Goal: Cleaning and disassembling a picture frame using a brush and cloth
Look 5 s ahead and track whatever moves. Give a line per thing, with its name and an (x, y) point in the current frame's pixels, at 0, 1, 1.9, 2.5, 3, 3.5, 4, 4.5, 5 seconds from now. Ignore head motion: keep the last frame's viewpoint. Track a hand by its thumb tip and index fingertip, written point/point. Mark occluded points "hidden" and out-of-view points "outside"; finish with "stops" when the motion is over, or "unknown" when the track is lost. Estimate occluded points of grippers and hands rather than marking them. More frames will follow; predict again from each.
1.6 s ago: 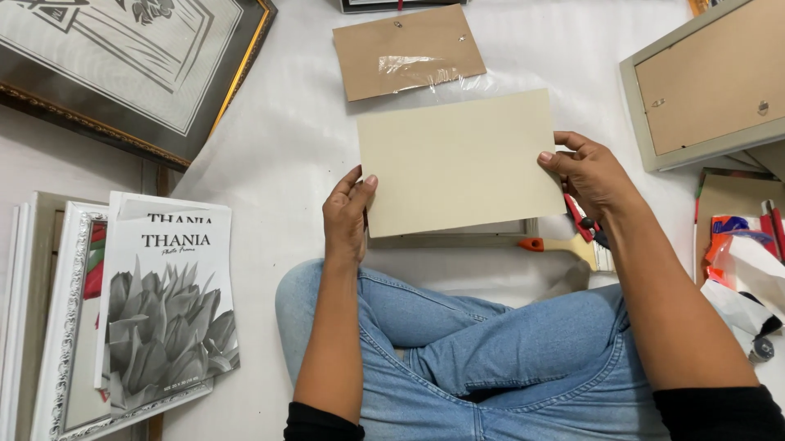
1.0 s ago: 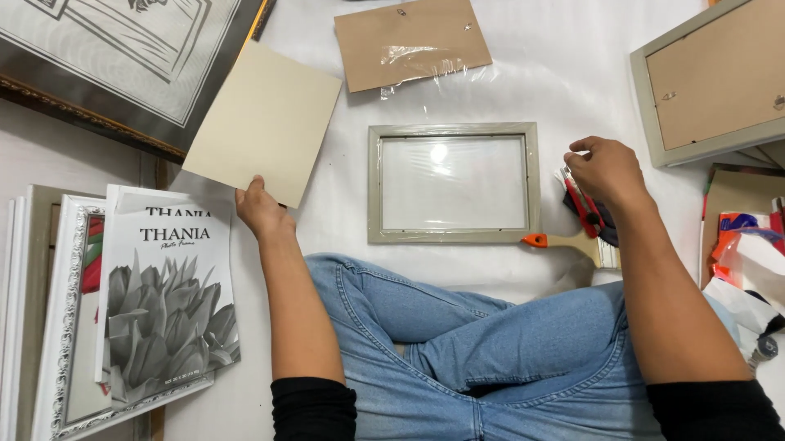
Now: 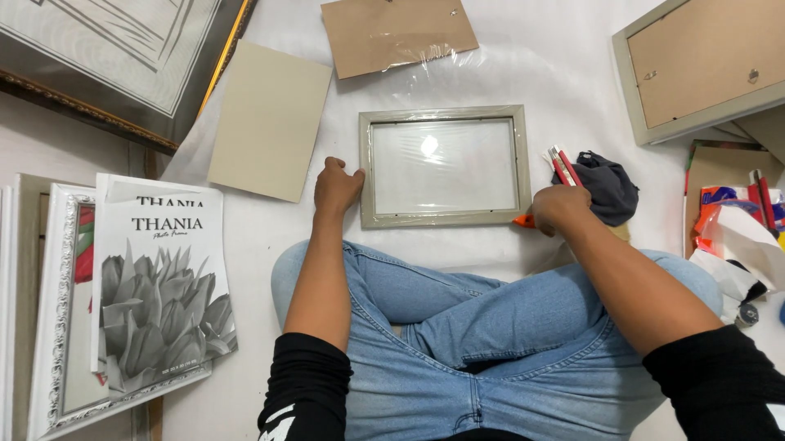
paintbrush with orange-tipped handle: (586, 228) (579, 115) (406, 167) (398, 176) (431, 146) (442, 155) (441, 161) (403, 188) (420, 173)
left hand: (360, 172)/(340, 167) (364, 171)/(352, 183) (339, 156)/(344, 195) (335, 149)/(350, 202) (375, 194)/(346, 202) (366, 201)/(358, 199) (366, 211)/(361, 202) (364, 165)/(358, 195) (348, 160)/(346, 205)
right hand: (548, 233)/(554, 211) (586, 118)/(585, 115) (412, 171)/(413, 165) (411, 188)/(408, 175) (441, 149)/(442, 139) (450, 153)/(449, 146) (445, 159)/(446, 152) (410, 192)/(411, 181) (432, 180)/(425, 168)

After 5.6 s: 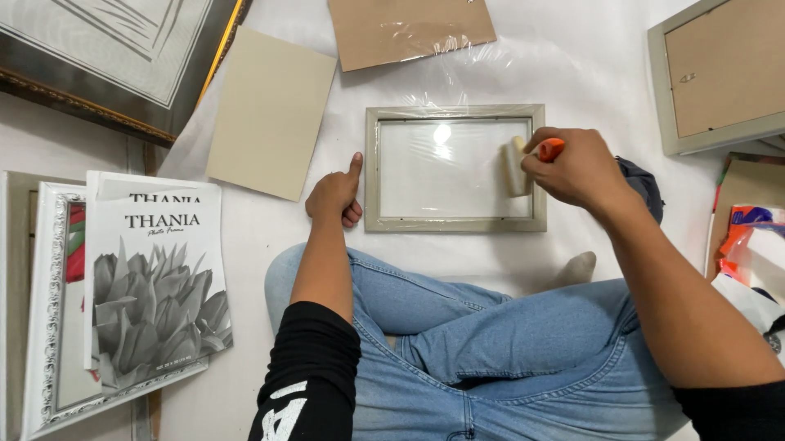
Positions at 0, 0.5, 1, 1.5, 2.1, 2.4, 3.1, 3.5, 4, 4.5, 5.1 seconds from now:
paintbrush with orange-tipped handle: (527, 162) (493, 166) (435, 189) (458, 139) (544, 113) (537, 145) (465, 158) (421, 185) (492, 167) (536, 135) (503, 147)
left hand: (354, 151)/(360, 211) (356, 151)/(358, 210) (368, 154)/(356, 210) (371, 160)/(354, 213) (376, 158)/(357, 209) (375, 158)/(357, 210) stops
right hand: (529, 166)/(528, 156) (505, 168)/(498, 158) (446, 184)/(442, 176) (463, 137)/(466, 127) (552, 116)/(553, 105) (535, 146)/(539, 139) (474, 162)/(469, 152) (430, 189)/(429, 177) (505, 163)/(499, 156) (535, 140)/(535, 135) (514, 140)/(514, 137)

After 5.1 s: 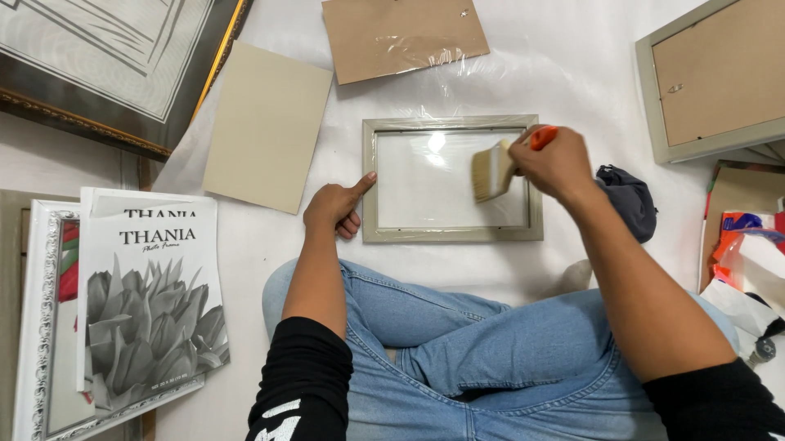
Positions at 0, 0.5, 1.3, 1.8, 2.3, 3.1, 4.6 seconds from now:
paintbrush with orange-tipped handle: (505, 163) (468, 169) (538, 139) (403, 143) (521, 180) (621, 206) (640, 210)
left hand: (374, 173)/(358, 223) (376, 172)/(359, 221) (375, 170)/(360, 222) (359, 161)/(357, 221) (362, 160)/(359, 220) (369, 162)/(361, 226) (380, 160)/(365, 189)
right hand: (516, 156)/(516, 153) (478, 165)/(475, 157) (550, 137)/(547, 134) (406, 141)/(407, 135) (526, 172)/(528, 171) (621, 185)/(626, 193) (585, 127)/(569, 126)

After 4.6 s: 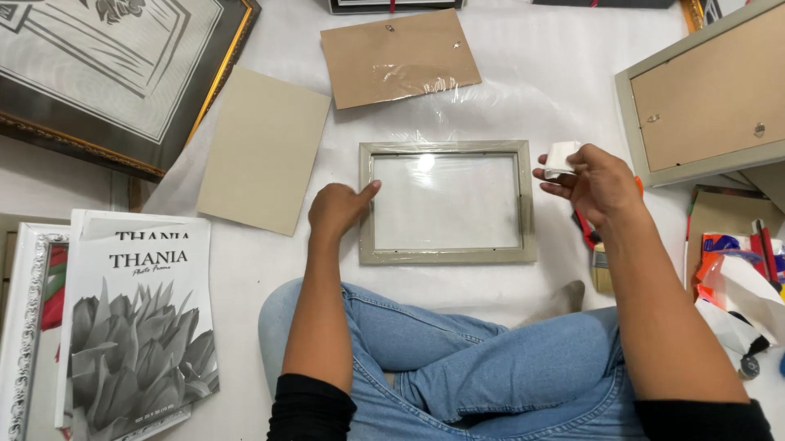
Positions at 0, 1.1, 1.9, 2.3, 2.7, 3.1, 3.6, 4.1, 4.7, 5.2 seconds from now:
small white cloth: (562, 158) (481, 187) (487, 183) (510, 155) (437, 165) (402, 167) (519, 162) (417, 179) (504, 185) (499, 181)
left hand: (376, 183)/(361, 210) (398, 172)/(383, 160) (373, 206)/(346, 183) (376, 199)/(358, 168) (373, 199)/(361, 170) (375, 201)/(364, 170) (380, 200)/(366, 169) (371, 190)/(368, 171) (380, 199)/(368, 172) (388, 196)/(370, 170)
right hand: (575, 158)/(559, 156) (485, 196)/(487, 186) (462, 204)/(490, 185) (487, 170)/(516, 158) (416, 185)/(438, 166) (386, 193)/(409, 167) (491, 177)/(528, 164) (399, 202)/(417, 179) (493, 204)/(515, 184) (493, 195)/(504, 179)

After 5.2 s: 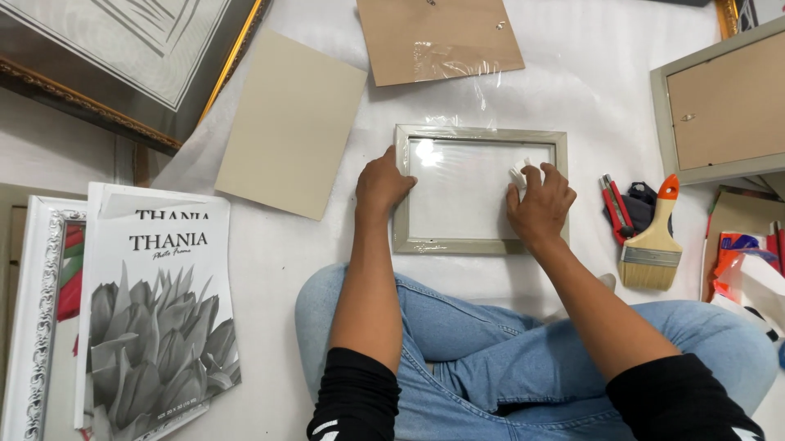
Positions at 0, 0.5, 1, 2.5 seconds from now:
small white cloth: (520, 173) (528, 171) (420, 170) (424, 201)
right hand: (513, 187)/(525, 171) (521, 177)/(525, 175) (417, 181)/(417, 179) (424, 213)/(422, 214)

